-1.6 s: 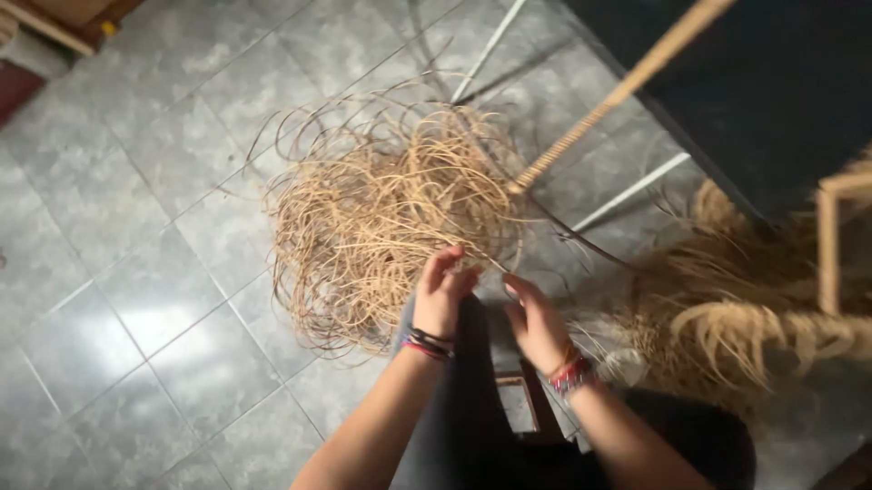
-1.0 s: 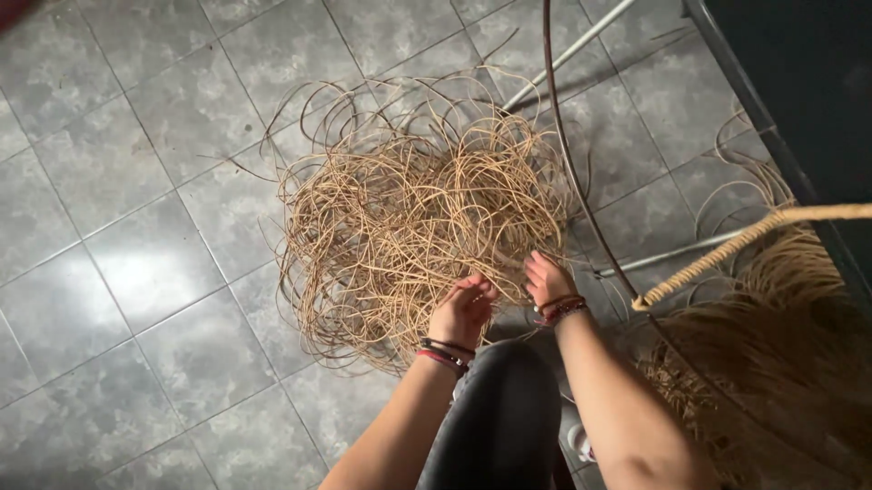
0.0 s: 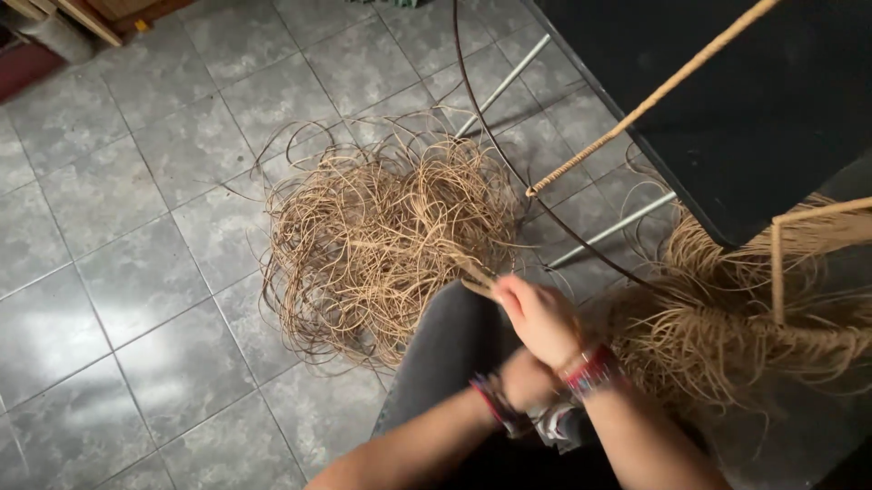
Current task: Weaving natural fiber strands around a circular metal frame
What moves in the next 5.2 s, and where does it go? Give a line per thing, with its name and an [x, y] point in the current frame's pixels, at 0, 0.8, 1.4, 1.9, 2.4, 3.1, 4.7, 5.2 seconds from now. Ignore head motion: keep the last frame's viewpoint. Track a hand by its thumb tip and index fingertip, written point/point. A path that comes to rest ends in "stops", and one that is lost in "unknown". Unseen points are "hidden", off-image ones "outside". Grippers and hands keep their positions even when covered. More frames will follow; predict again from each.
tan fiber strand: [477, 276] [510, 307] [513, 305] [500, 299] [539, 332] [660, 384] [615, 395] [620, 379]
left hand: [558, 353]/[564, 351] [482, 274]/[494, 280] [536, 346]/[530, 344] [418, 232]/[437, 236] [488, 262]/[501, 280] [708, 422]/[739, 431] [540, 361]/[548, 343] [536, 335]/[527, 355]
right hand: [501, 294]/[497, 289] [534, 331]/[534, 326] [499, 279]/[483, 284] [579, 339]/[560, 331] [579, 353]/[558, 360] [637, 430]/[620, 438] [703, 460]/[701, 463] [707, 454]/[701, 452]

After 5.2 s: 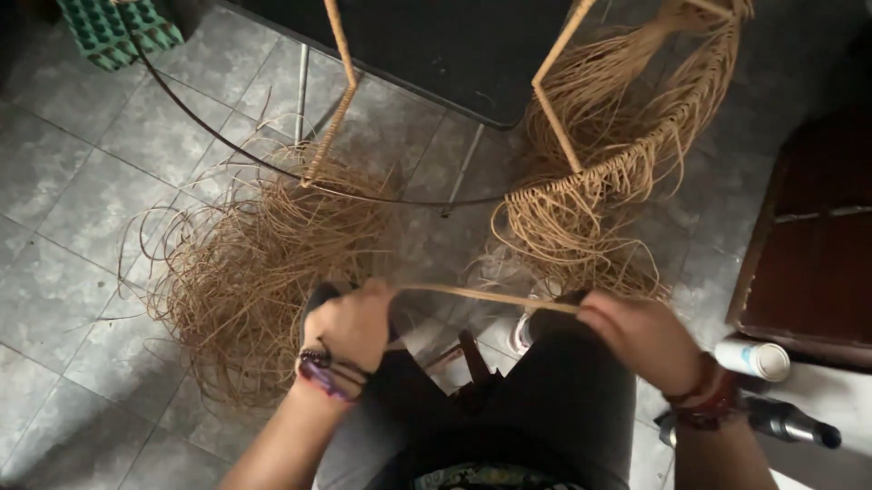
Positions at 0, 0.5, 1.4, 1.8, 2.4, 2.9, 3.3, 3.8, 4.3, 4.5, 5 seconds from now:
tan fiber strand: [484, 295] [474, 294] [477, 277] [466, 256] [430, 187] [408, 227] [403, 265] [447, 221] [455, 217] [462, 228] [470, 235]
left hand: [396, 301]/[398, 322] [367, 310]/[372, 313] [408, 263]/[416, 256] [405, 251]/[410, 232] [463, 258]/[449, 198] [502, 296]/[495, 289] [499, 215]/[488, 213] [499, 274]/[491, 259] [478, 297]/[481, 306] [492, 277]/[494, 277] [526, 312]/[529, 321]
right hand: [578, 314]/[578, 314] [564, 314]/[572, 317] [559, 297]/[545, 291] [543, 283]/[545, 279] [463, 190]/[465, 184] [504, 268]/[490, 260] [506, 248]/[513, 234] [504, 250]/[502, 256] [491, 243]/[491, 243] stops

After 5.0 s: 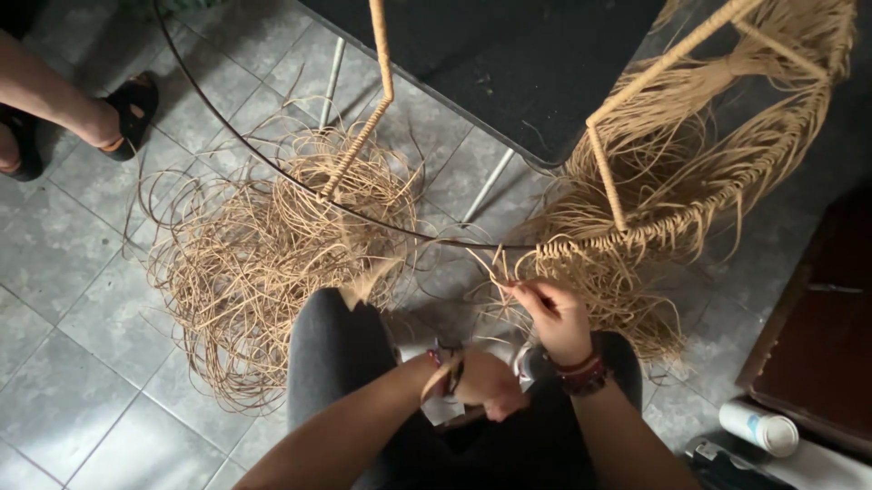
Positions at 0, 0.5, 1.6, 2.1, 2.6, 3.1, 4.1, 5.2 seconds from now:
tan fiber strand: [488, 269] [492, 274] [513, 271] [501, 263] [485, 274] [497, 281] [523, 272] hidden
left hand: [533, 359]/[535, 368] [524, 410]/[517, 413] [498, 325]/[485, 316] [508, 234]/[493, 233] [490, 192]/[481, 199] [488, 324]/[481, 321] [524, 257]/[525, 245] [446, 295]/[447, 279]
right hand: [510, 283]/[508, 288] [508, 284]/[503, 297] [532, 291]/[521, 289] [526, 288]/[521, 284] [517, 312]/[511, 315] [500, 313]/[479, 307] [492, 334]/[494, 333] [439, 350]/[433, 315]

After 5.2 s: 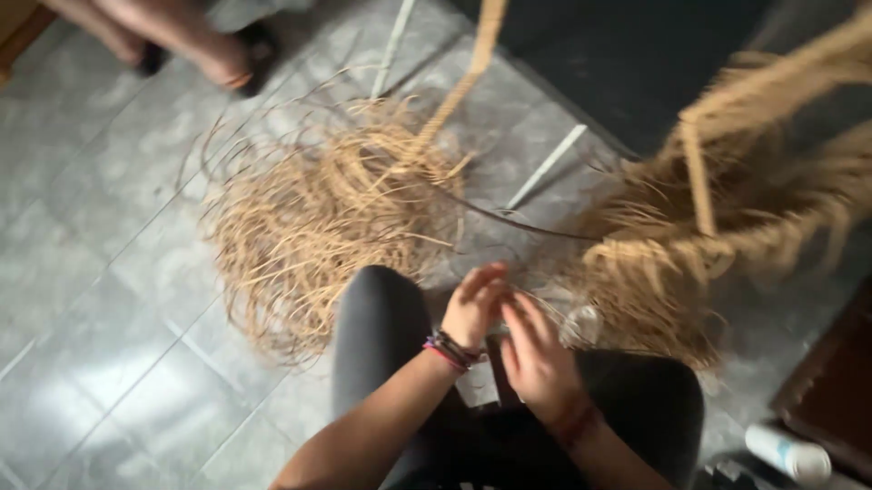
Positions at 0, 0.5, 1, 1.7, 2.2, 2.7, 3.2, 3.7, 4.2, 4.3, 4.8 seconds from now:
tan fiber strand: hidden hidden [357, 209] [416, 279] [444, 297] [472, 279] [457, 308] [416, 285] [437, 312] [431, 303] [413, 273]
left hand: [501, 280]/[503, 264] [340, 244]/[343, 231] [355, 262]/[381, 268] [453, 308]/[463, 314] [424, 259]/[412, 254] [388, 276]/[405, 262] [356, 247]/[356, 237] [461, 304]/[470, 280] [304, 229]/[319, 228] [307, 223]/[334, 225] [447, 291]/[460, 269]
right hand: [499, 334]/[497, 298] [397, 256]/[391, 246] [366, 209]/[368, 212] [489, 332]/[495, 316] [476, 308]/[478, 333] [491, 313]/[495, 283] [502, 334]/[501, 347] [479, 310]/[470, 306] [498, 363]/[518, 382] [509, 354]/[522, 374] [467, 309]/[459, 314]

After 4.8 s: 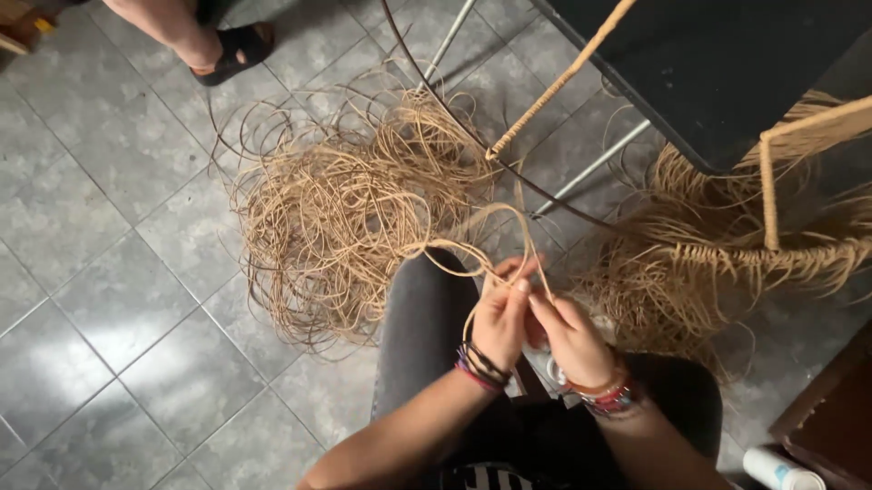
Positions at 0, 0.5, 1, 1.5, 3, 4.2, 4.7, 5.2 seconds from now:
tan fiber strand: [488, 261] [502, 308] [494, 258] [544, 312] [648, 354] [611, 296] [601, 309] [605, 319]
left hand: [526, 281]/[539, 261] [363, 208]/[374, 219] [472, 284]/[475, 293] [512, 244]/[533, 243] [640, 385]/[601, 387] [527, 289]/[517, 266] [635, 393]/[682, 330] [555, 259]/[542, 261]
right hand: [537, 302]/[527, 306] [574, 341]/[576, 363] [526, 317]/[516, 304] [571, 363]/[571, 384] [695, 396]/[698, 409] [707, 392]/[711, 398] [693, 381]/[688, 377] [657, 361]/[651, 346]

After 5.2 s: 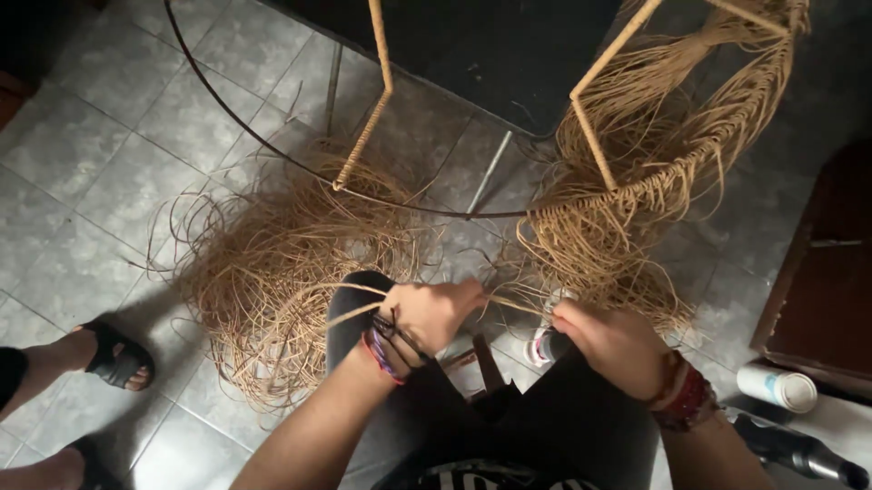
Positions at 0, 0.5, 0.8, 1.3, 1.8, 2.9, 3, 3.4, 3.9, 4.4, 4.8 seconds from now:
tan fiber strand: [504, 299] [485, 268] [469, 230] [408, 242] [423, 225] [479, 235] [480, 236] [487, 238] [486, 253] [488, 242] [493, 262]
left hand: [445, 260]/[436, 265] [456, 262]/[442, 245] [482, 283]/[496, 260] [494, 255]/[482, 248] [513, 246]/[506, 248] [482, 313]/[495, 307] [497, 302]/[497, 294] [516, 322]/[521, 322] [515, 350]/[518, 355] [507, 294]/[524, 294] [479, 333]/[481, 332]
right hand: [556, 323]/[552, 311] [541, 286]/[539, 283] [516, 232]/[510, 224] [495, 224]/[498, 199] [512, 280]/[522, 284] [503, 253]/[502, 247] [505, 252]/[501, 249] [507, 244]/[502, 246] [501, 248]/[495, 248] [507, 248]/[503, 247] [510, 248]/[500, 250]

